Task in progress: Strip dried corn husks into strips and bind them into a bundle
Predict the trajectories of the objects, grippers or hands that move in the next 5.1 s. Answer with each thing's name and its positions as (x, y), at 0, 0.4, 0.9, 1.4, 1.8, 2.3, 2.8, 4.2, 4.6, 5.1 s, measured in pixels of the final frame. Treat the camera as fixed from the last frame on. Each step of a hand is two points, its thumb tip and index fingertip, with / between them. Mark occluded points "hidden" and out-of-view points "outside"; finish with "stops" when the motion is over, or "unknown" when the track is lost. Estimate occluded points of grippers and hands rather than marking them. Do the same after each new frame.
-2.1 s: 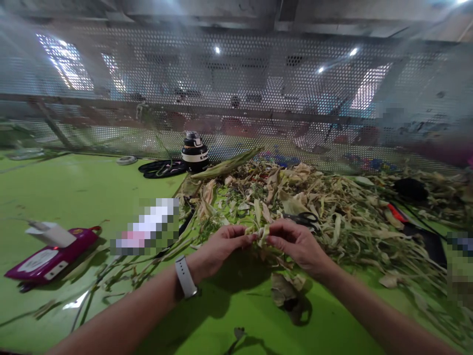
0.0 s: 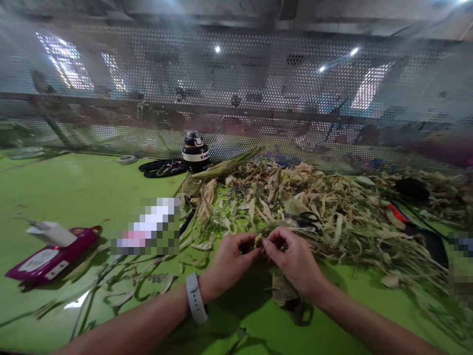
left hand: (267, 248)/(258, 259) (266, 249)/(258, 258) (264, 248)/(256, 238) (264, 244)/(255, 237) (262, 242)/(258, 237) (261, 243)/(256, 234) (262, 242)/(258, 233) (263, 244)/(260, 234) (262, 240)/(258, 232) (260, 249)/(262, 229)
right hand: (264, 240)/(267, 248) (264, 242)/(265, 247) (264, 240)/(266, 240) (265, 238)/(263, 241) (266, 238)/(265, 242) (268, 237)/(266, 241) (264, 242)/(262, 240) (264, 236)/(269, 234) stops

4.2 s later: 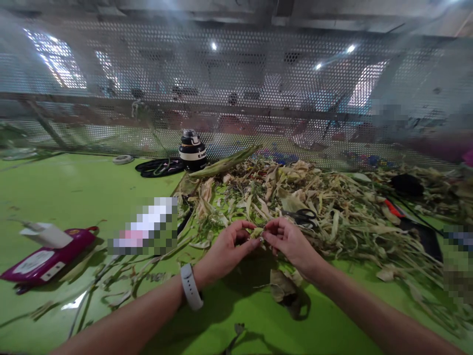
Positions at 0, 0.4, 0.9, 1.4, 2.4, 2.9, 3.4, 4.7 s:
bundle of corn husk strips: (258, 234) (257, 230) (259, 234) (259, 239) (267, 254) (261, 237) (257, 239) (263, 243)
left hand: (261, 241)/(257, 231) (260, 237)/(256, 229) (258, 246)/(259, 226) (262, 252)/(261, 238) (270, 267)/(269, 270) (260, 248)/(263, 246) (258, 237)/(254, 240) (263, 247)/(263, 253)
right hand: (261, 233)/(266, 231) (263, 234)/(265, 231) (263, 238)/(265, 232) (264, 237)/(265, 240) (266, 228)/(267, 233) (273, 229)/(267, 232) (271, 238)/(263, 239) (269, 235)/(273, 249)

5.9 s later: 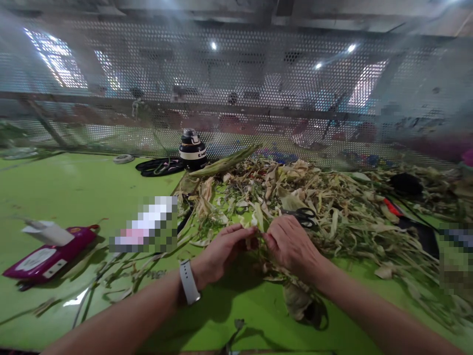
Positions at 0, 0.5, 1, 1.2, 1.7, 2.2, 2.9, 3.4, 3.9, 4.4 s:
bundle of corn husk strips: (258, 229) (255, 228) (257, 226) (256, 224) (258, 229) (257, 233) (264, 240) (266, 245) (268, 256) (264, 248)
left hand: (255, 229)/(254, 232) (252, 229)/(252, 229) (262, 237)/(258, 234) (260, 233)/(263, 233) (260, 234)/(261, 241) (265, 237)/(261, 245) (268, 248)/(272, 245) (266, 246)/(270, 252) unknown
right hand: (268, 233)/(271, 241) (255, 242)/(259, 241) (262, 240)/(262, 243) (258, 239)/(262, 246) (249, 261)/(260, 264) (249, 266)/(256, 268) (260, 232)/(271, 249) (265, 228)/(271, 246) (260, 235)/(266, 246) (268, 222)/(267, 240)

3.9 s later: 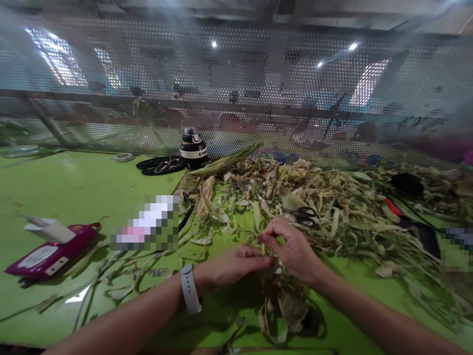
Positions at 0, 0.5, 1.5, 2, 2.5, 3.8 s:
bundle of corn husk strips: (269, 254) (265, 247) (258, 226) (253, 223) (255, 225) (261, 235)
right hand: (261, 234)/(266, 245) (269, 221)/(268, 239) (259, 235)/(259, 252) (261, 242)/(271, 255) (266, 233)/(262, 235) (264, 229)/(272, 247)

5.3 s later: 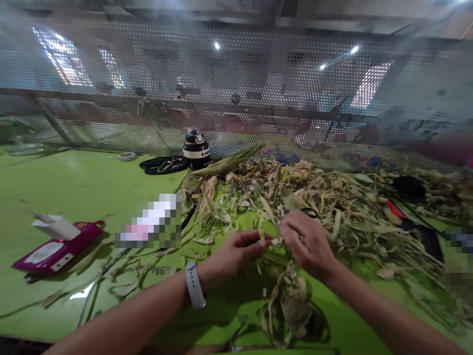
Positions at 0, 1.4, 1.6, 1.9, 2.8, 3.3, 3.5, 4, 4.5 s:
bundle of corn husk strips: (272, 241) (266, 240) (261, 221) (259, 227) (258, 219) (256, 217) (258, 222) (260, 228) (270, 235)
left hand: (273, 246)/(275, 247) (273, 247)/(277, 259) (259, 228)/(265, 227) (255, 223)/(259, 221) (253, 217)/(259, 214) (256, 221)/(254, 218) (259, 223)/(258, 220) (266, 231)/(265, 227) (272, 241)/(272, 240)
right hand: (274, 233)/(276, 246) (271, 223)/(278, 238) (269, 227)/(270, 239) (266, 229)/(268, 239) (273, 239)/(272, 234) (268, 242)/(273, 249) (274, 239)/(273, 233) (263, 246)/(268, 258) (278, 224)/(283, 245)

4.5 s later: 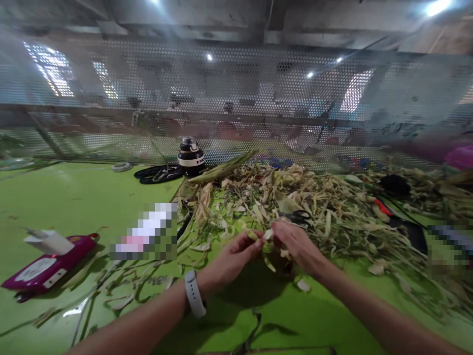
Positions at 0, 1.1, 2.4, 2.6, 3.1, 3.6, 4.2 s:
bundle of corn husk strips: (265, 238) (291, 273) (284, 244) (286, 250) (285, 227) (264, 209) (248, 190)
left hand: (266, 243)/(267, 242) (299, 280)/(308, 276) (295, 247)/(302, 247) (299, 261)/(305, 267) (282, 229)/(289, 238) (267, 210)/(267, 209) (246, 188)/(246, 188)
right hand: (272, 227)/(278, 246) (272, 239)/(283, 251) (291, 247)/(298, 256) (290, 248)/(299, 258) (316, 203)/(307, 220) (270, 231)/(280, 245) (296, 208)/(297, 217)

